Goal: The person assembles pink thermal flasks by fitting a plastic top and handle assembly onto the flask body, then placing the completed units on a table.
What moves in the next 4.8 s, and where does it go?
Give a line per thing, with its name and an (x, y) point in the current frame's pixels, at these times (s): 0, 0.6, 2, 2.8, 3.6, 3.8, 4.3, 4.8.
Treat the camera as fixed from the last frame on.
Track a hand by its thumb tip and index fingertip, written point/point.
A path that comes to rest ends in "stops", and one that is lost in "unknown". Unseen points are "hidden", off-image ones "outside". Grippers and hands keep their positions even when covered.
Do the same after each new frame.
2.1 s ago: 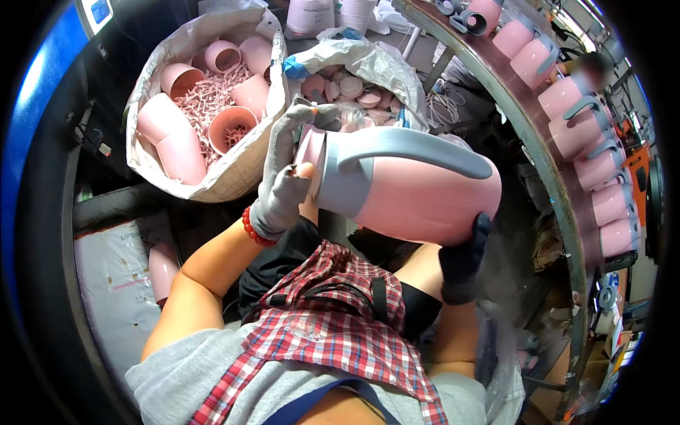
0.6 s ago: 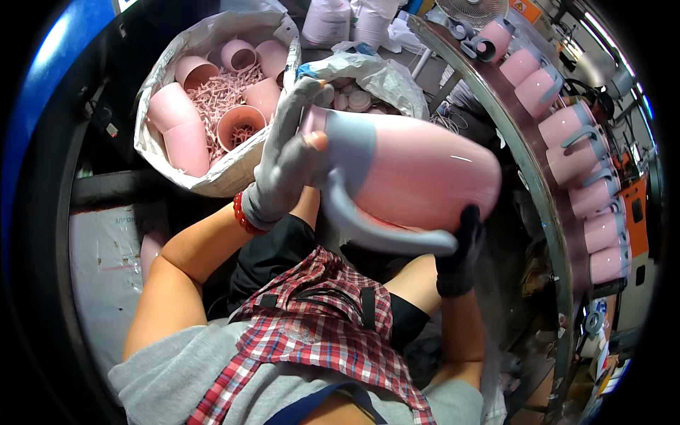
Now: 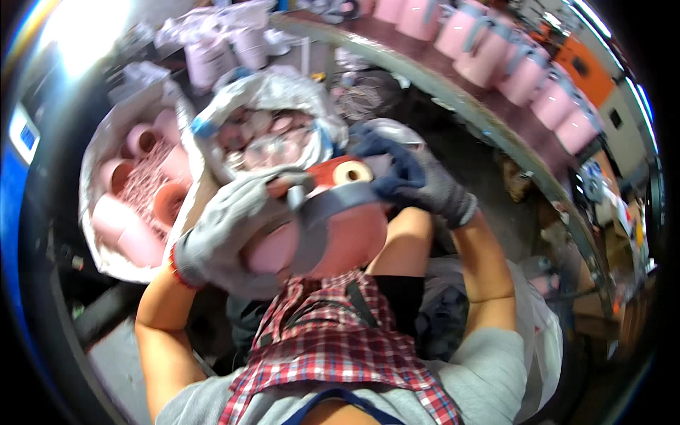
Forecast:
pink flask with grey handle: (324, 232) (355, 204) hidden (476, 31) stops
pink screw lid: (271, 246) (311, 183) hidden hidden hidden hidden hidden hidden
pink flask body: hidden hidden (162, 356) (274, 266) (288, 290) (288, 286) (284, 286) (320, 276)
thin pink plastic sprue: hidden hidden (134, 325) (280, 264) hidden hidden hidden hidden
left hand: (282, 271)/(299, 190) (304, 223)/(302, 114) (159, 354)/(127, 353) (277, 317)/(233, 229) (250, 237)/(267, 233) (260, 221)/(282, 222) (238, 247)/(269, 238) (297, 264)/(296, 212)
right hand: (380, 179)/(366, 138) (388, 219)/(386, 192) (349, 75)/(343, 70) (293, 257)/(313, 235) (387, 173)/(382, 151) (463, 270)/(465, 242) (474, 321)/(483, 318) (485, 319)/(489, 314)

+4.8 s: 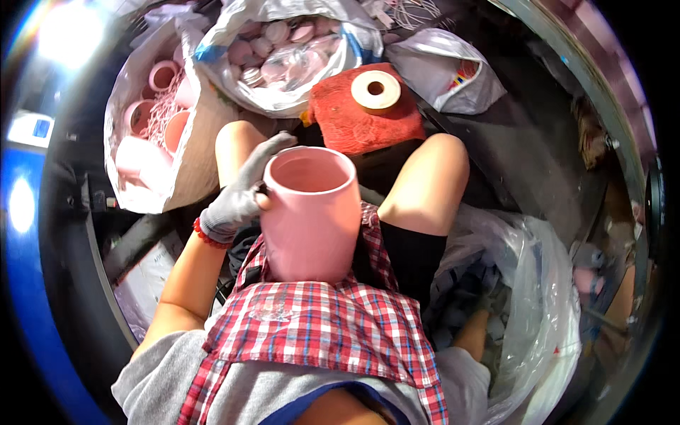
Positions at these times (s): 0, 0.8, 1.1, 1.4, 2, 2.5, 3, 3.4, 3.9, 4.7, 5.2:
pink flask body: (310, 215) (323, 218) (311, 242) (319, 246) (319, 254) (311, 239) (347, 108) (353, 117) (338, 110) (421, 33) (416, 39)
grey flask top with handle: hidden (464, 156) (326, 172) (333, 178) (339, 189) (310, 167) (350, 52) (372, 59) (332, 53) outside (368, 2)
round wooden ring block: (376, 90) (376, 90) (376, 90) (376, 90) (376, 90) (376, 90) (395, 37) outside (399, 12) (384, 101) (384, 101)
left hand: (264, 208)/(284, 137) (285, 263)/(315, 139) (281, 265)/(314, 154) (285, 263)/(316, 157) (327, 225)/(334, 135) (289, 198)/(296, 116) (359, 88)/(327, 27) (374, 97)/(346, 32) (346, 97)/(306, 41) (319, 35)/(309, 32) (299, 30)/(287, 21)
right hand: (486, 289)/(491, 284) (528, 189)/(518, 151) (386, 165)/(385, 125) (390, 174)/(388, 145) (402, 186)/(394, 166) (404, 110)/(402, 89) (404, 86)/(421, 69) outside (394, 26)/outside (463, 40)/(445, 29) (459, 45)/(444, 41)

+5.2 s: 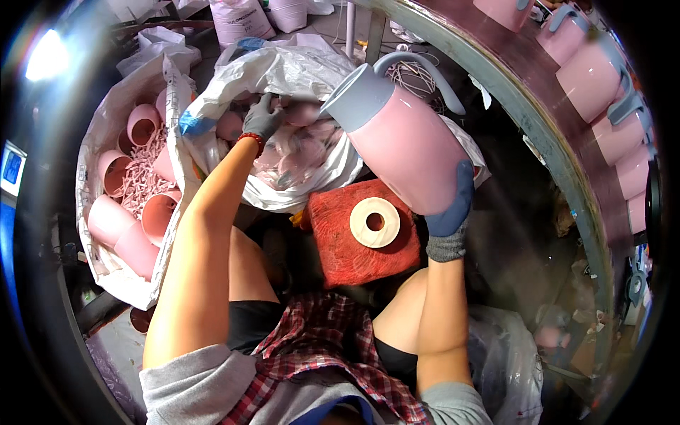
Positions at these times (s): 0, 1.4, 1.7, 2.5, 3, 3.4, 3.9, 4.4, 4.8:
pink flask body: (412, 151) (346, 320) (328, 351) (252, 401) outside outside (605, 233) (619, 194) (612, 134)
grey flask top with handle: (361, 96) (255, 271) (289, 314) (174, 341) (189, 393) outside hidden hidden (624, 97)
pink screw lid: hidden (204, 293) (191, 390) (165, 285) outside (202, 422) hidden hidden hidden
pink flask body: (142, 319) (142, 319) (142, 319) (142, 319) (142, 319) (142, 319) (142, 319) (130, 338) (95, 330)
left hand: (285, 108)/(274, 93) (175, 287)/(193, 232) (214, 407)/(167, 357) (147, 294)/(139, 220) outside (216, 423)/(172, 413) (130, 335)/(122, 321) (119, 334)/(118, 331) (78, 326)/(77, 319)
right hand: (462, 166)/(446, 152) (419, 322)/(448, 296) (401, 318)/(416, 299) (397, 317)/(458, 273) (319, 326)/(321, 316) (303, 374)/(293, 346) unknown

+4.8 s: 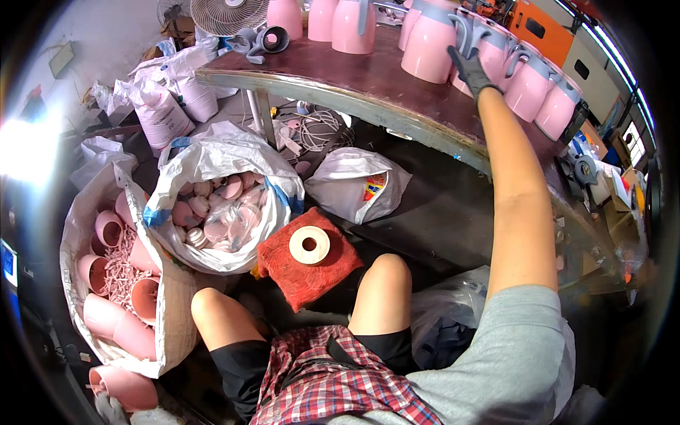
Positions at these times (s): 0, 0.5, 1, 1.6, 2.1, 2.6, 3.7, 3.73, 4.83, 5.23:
pink flask body: (124, 389) (243, 374) (196, 411) (294, 377) (308, 356) (302, 354) (313, 360) (314, 360) (327, 375) (323, 372)
grey flask top with handle: hidden hidden hidden hidden hidden hidden (423, 263) (403, 260) (273, 348) (280, 337)
left hand: (105, 397)/(102, 392) (206, 390)/(211, 382) (178, 414)/(180, 408) (225, 372)/(234, 358) (246, 322)/(251, 305) (238, 312)/(240, 292) (256, 410)/(264, 325) (256, 409)/(265, 325) (243, 391)/(243, 310) (280, 372)/(264, 312)
right hand: (447, 48)/(469, 46) (223, 360)/(174, 362) (307, 169)/(312, 173) (423, 324)/(415, 300) (449, 383)/(462, 379) (444, 390)/(454, 386) (477, 288)/(461, 282) (465, 289)/(449, 274) (327, 332)/(316, 308) (324, 321)/(314, 303)

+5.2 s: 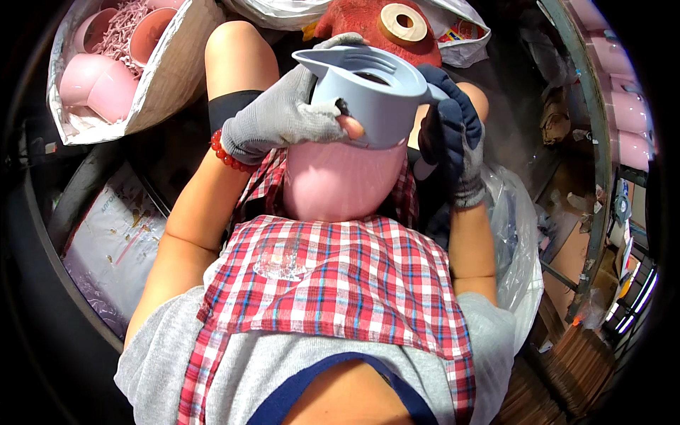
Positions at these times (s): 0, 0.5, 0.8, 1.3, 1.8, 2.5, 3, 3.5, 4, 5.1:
round wooden ring block: (404, 23) (404, 23) (404, 23) outside outside (408, 6) (398, 22) stops
pink flask body: (343, 181) (342, 180) (340, 164) (384, 28) (383, 37) (324, 6) outside outside outside (449, 138)
grey flask top with handle: (369, 93) (365, 98) (347, 76) outside outside outside outside outside outside (332, 44)
pink screw lid: hidden hidden hidden hidden hidden hidden hidden hidden outside (409, 61)
left hand: (363, 138)/(372, 47) (351, 143)/(361, 54) (333, 119)/(335, 21) (390, 17)/outside (399, 29)/outside outside outside outside outside (388, 212)/(449, 213)
right hand: (442, 104)/(424, 80) (436, 113)/(422, 88) (446, 56)/(426, 35) (403, 21)/(419, 1) unknown

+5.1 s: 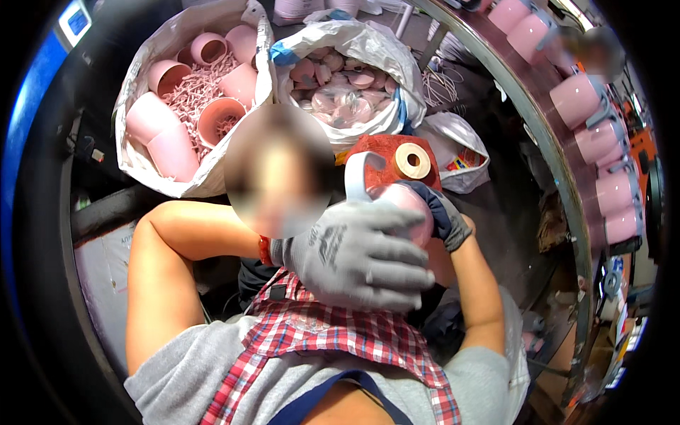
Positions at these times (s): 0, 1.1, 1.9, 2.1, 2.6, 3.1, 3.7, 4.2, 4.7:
pink flask body: (438, 255) (428, 259) (612, 193) hidden hidden hidden hidden hidden hidden
grey flask top with handle: (361, 178) (420, 216) (629, 170) hidden hidden hidden hidden hidden hidden
pink flask body: (154, 198) (154, 198) (154, 198) (154, 198) (112, 225) (201, 167) (277, 233) (318, 231) (326, 236)
thin pink plastic sprue: hidden hidden hidden hidden (125, 201) (216, 198) (403, 102) (395, 89) hidden
left hand: (386, 288)/(417, 286) (379, 335)/(414, 321) (110, 165)/(93, 165) (118, 233)/(111, 247) (108, 264)/(113, 258) (144, 150)/(156, 141) (207, 249)/(204, 239) (275, 165)/(286, 153) (286, 137)/(321, 152)
right hand: (416, 188)/(403, 180) (433, 222)/(437, 158) (624, 153)/(626, 146) (609, 125)/(606, 119) (528, 59)/(524, 46) (228, 207)/(251, 157) (452, 103)/(444, 122) (394, 102)/(401, 91) (449, 355)/(455, 358)

